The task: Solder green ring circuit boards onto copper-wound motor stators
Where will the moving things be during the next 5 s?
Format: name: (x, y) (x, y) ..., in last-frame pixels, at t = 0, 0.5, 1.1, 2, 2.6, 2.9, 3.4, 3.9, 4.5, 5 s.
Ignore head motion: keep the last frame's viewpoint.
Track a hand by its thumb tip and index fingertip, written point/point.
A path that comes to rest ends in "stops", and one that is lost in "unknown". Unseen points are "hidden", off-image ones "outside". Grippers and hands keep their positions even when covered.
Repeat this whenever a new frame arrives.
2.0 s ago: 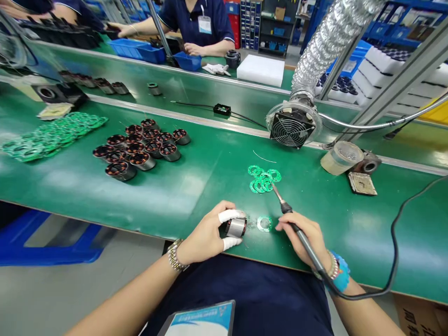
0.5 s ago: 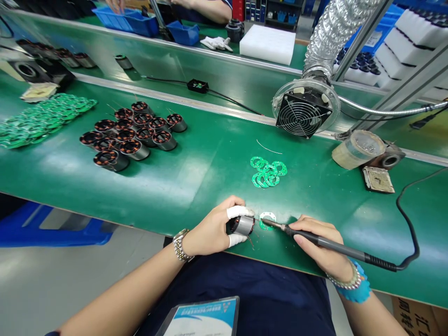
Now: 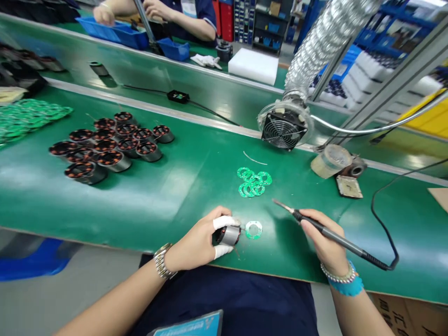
soldering iron: (322, 229) (395, 196) (372, 216) (282, 234) (279, 228) (283, 229) (249, 230) (250, 232) (266, 243) (268, 248)
copper-wound motor stator: (227, 235) (227, 234) (226, 229) (234, 238) (236, 237) (235, 237) (233, 240) stops
green ring circuit board: (253, 230) (253, 230) (258, 222) (256, 229) (258, 227) (260, 219) (237, 236) (236, 237) (235, 237) (238, 237)
left hand: (232, 244)/(240, 225) (231, 243)/(240, 227) (232, 242)/(236, 218) (241, 254)/(242, 230) (242, 252)/(237, 227) (241, 252)/(238, 228) (235, 249)/(233, 227) (234, 254)/(235, 244) (233, 252)/(235, 244) (238, 253)/(240, 244)
right hand: (304, 219)/(301, 212) (380, 184)/(379, 180) (359, 205)/(361, 199) (256, 233)/(261, 220) (256, 247)/(265, 219) (254, 226)/(263, 207) (231, 260)/(226, 228) (230, 260)/(226, 228) (252, 238)/(242, 229) (249, 245)/(241, 229)

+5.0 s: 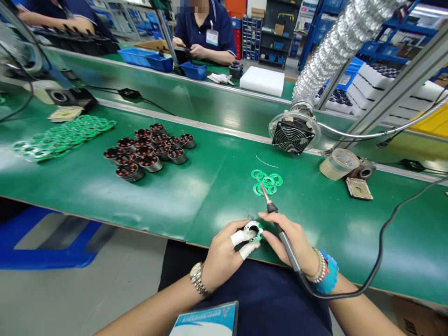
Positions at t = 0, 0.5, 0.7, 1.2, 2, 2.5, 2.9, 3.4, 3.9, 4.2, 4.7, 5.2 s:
soldering iron: (283, 236) (278, 238) (277, 237) (276, 238) (294, 246) (296, 242) (285, 238) (295, 245) (298, 246) (282, 238) (273, 238) (264, 243)
left hand: (255, 243)/(257, 234) (241, 231)/(243, 231) (247, 230)/(244, 232) (246, 231)/(244, 232) (246, 228)/(245, 231) (247, 228)/(245, 230) (246, 228)/(244, 231) (246, 228)/(244, 231) (246, 228)/(243, 230) (246, 228)/(244, 230) (241, 236)/(243, 231) (251, 235)/(247, 236)
right hand: (265, 235)/(259, 219) (258, 241)/(255, 223) (259, 240)/(255, 223) (258, 239)/(255, 222) (275, 241)/(267, 237) (277, 236)/(269, 228) (265, 233)/(257, 223) (275, 238)/(266, 237) (277, 238)/(267, 237) (266, 237)/(258, 225) (256, 240)/(251, 225) (253, 237)/(243, 229)

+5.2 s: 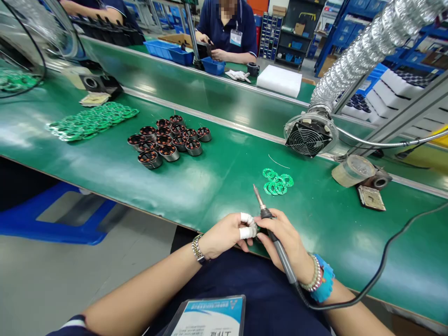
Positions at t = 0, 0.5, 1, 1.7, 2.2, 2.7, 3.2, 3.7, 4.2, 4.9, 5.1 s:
soldering iron: (276, 242) (305, 252) (314, 255) (291, 238) (285, 245) (282, 253) (317, 264) (317, 264) (317, 267) (380, 199) (338, 223)
green ring circuit board: (258, 225) (264, 231) (264, 231) (264, 230) (264, 232) (262, 232) (263, 232) stops
right hand: (264, 235)/(257, 226) (284, 242)/(277, 233) (290, 248)/(281, 244) (276, 240)/(269, 227) (266, 242)/(269, 225) (268, 245)/(261, 238) (296, 257)/(286, 246) (292, 256)/(281, 250) (294, 260)/(283, 253) (367, 186)/(369, 180) (315, 214)/(318, 204)

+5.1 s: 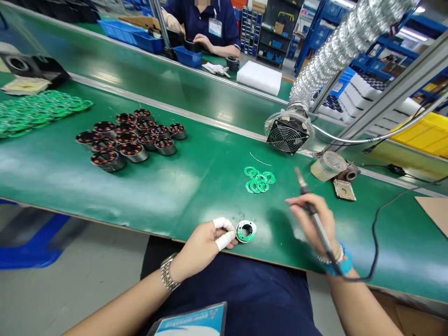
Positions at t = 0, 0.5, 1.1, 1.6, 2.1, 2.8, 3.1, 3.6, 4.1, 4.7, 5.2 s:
soldering iron: (314, 217) (272, 234) stops
left hand: (238, 235)/(235, 238) (238, 234)/(235, 234) (227, 239)/(237, 234) (232, 236)/(235, 233) (235, 232)/(231, 239) (232, 228)/(236, 228) (236, 227)/(233, 235) (230, 229)/(235, 225) (236, 226)/(235, 229) stops
right hand: (294, 209)/(296, 199) (249, 241)/(254, 221) (250, 241)/(253, 221) (250, 240)/(253, 222) (250, 240)/(253, 222) (251, 239)/(252, 221) (250, 241)/(252, 220) (249, 238)/(250, 222) stops

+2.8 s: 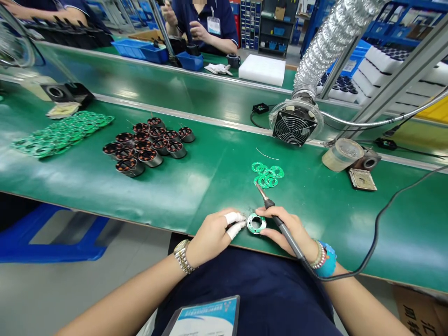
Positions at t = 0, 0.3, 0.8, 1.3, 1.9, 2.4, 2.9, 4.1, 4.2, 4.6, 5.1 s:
soldering iron: (283, 228) (283, 230) (281, 230) (281, 231) (281, 230) (280, 229) (281, 230) (280, 237) (281, 236) stops

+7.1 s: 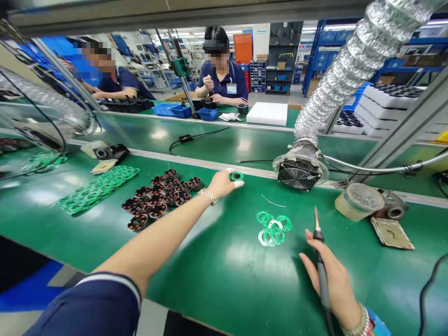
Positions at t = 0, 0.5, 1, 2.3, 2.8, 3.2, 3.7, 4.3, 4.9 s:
soldering iron: (321, 269) (322, 250) (301, 256) (283, 246) (287, 250) (243, 284) (241, 288) (248, 283) (272, 295)
copper-wound motor stator: (236, 178) (228, 152) (177, 151) stops
green ring circuit board: (237, 175) (228, 149) (175, 148) stops
copper-wound motor stator: (183, 201) (182, 200) (182, 200) (202, 251) (203, 247) (217, 266) (220, 275) (217, 279) (219, 265)
green ring circuit board: hidden hidden hidden (271, 233) (274, 236) (233, 270) (235, 268) (237, 266) (238, 263)
left hand: (243, 183)/(236, 176) (234, 153)/(222, 149) (176, 197)/(175, 179) (189, 257)/(207, 223) (198, 259)/(198, 219) (216, 287)/(217, 257) (217, 294)/(220, 264) (216, 291)/(222, 270) (218, 279)/(225, 255)
right hand: (304, 256)/(306, 242) (307, 244)/(310, 232) (286, 250)/(291, 237) (274, 246)/(273, 232) (273, 248)/(273, 234) (232, 276)/(226, 263) (231, 277)/(226, 268) (237, 274)/(232, 264) (253, 282)/(247, 269)

